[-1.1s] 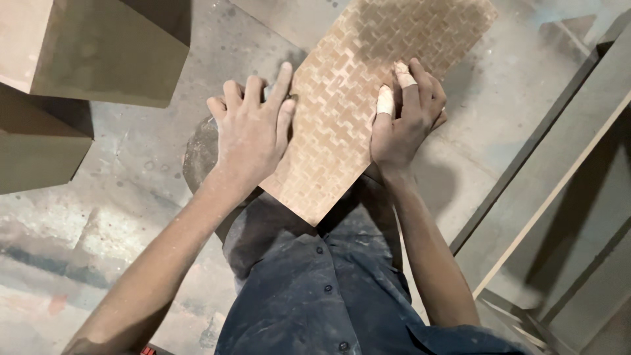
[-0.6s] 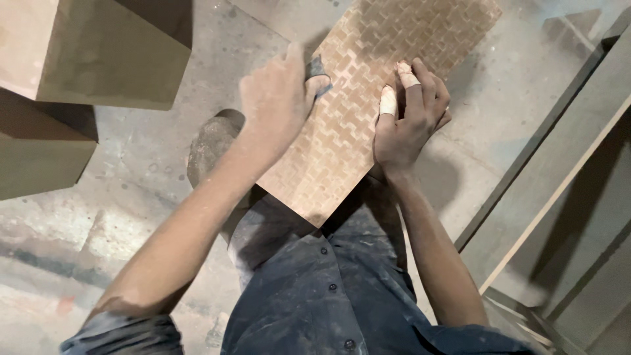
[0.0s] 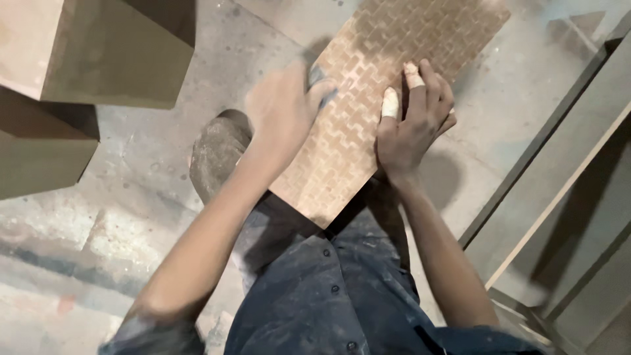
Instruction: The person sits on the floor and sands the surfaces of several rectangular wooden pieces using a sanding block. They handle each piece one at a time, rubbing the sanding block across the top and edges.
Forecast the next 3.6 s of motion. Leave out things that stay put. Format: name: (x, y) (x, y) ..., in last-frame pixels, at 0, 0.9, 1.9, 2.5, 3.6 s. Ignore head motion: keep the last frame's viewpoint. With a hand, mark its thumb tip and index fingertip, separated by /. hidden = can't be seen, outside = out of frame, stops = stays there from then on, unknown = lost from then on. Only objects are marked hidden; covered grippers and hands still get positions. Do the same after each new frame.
small blue-grey sanding pad: (317, 84) (325, 96) (371, 75) (335, 136) (383, 107)
left hand: (335, 84)/(306, 70) (349, 93)/(322, 85) (374, 94)/(351, 90) (364, 121)/(339, 116) (397, 118)/(374, 58)
right hand: (392, 90)/(409, 66) (396, 88)/(410, 64) (400, 97)/(413, 67) (407, 91)/(424, 66) (437, 99)/(446, 70)

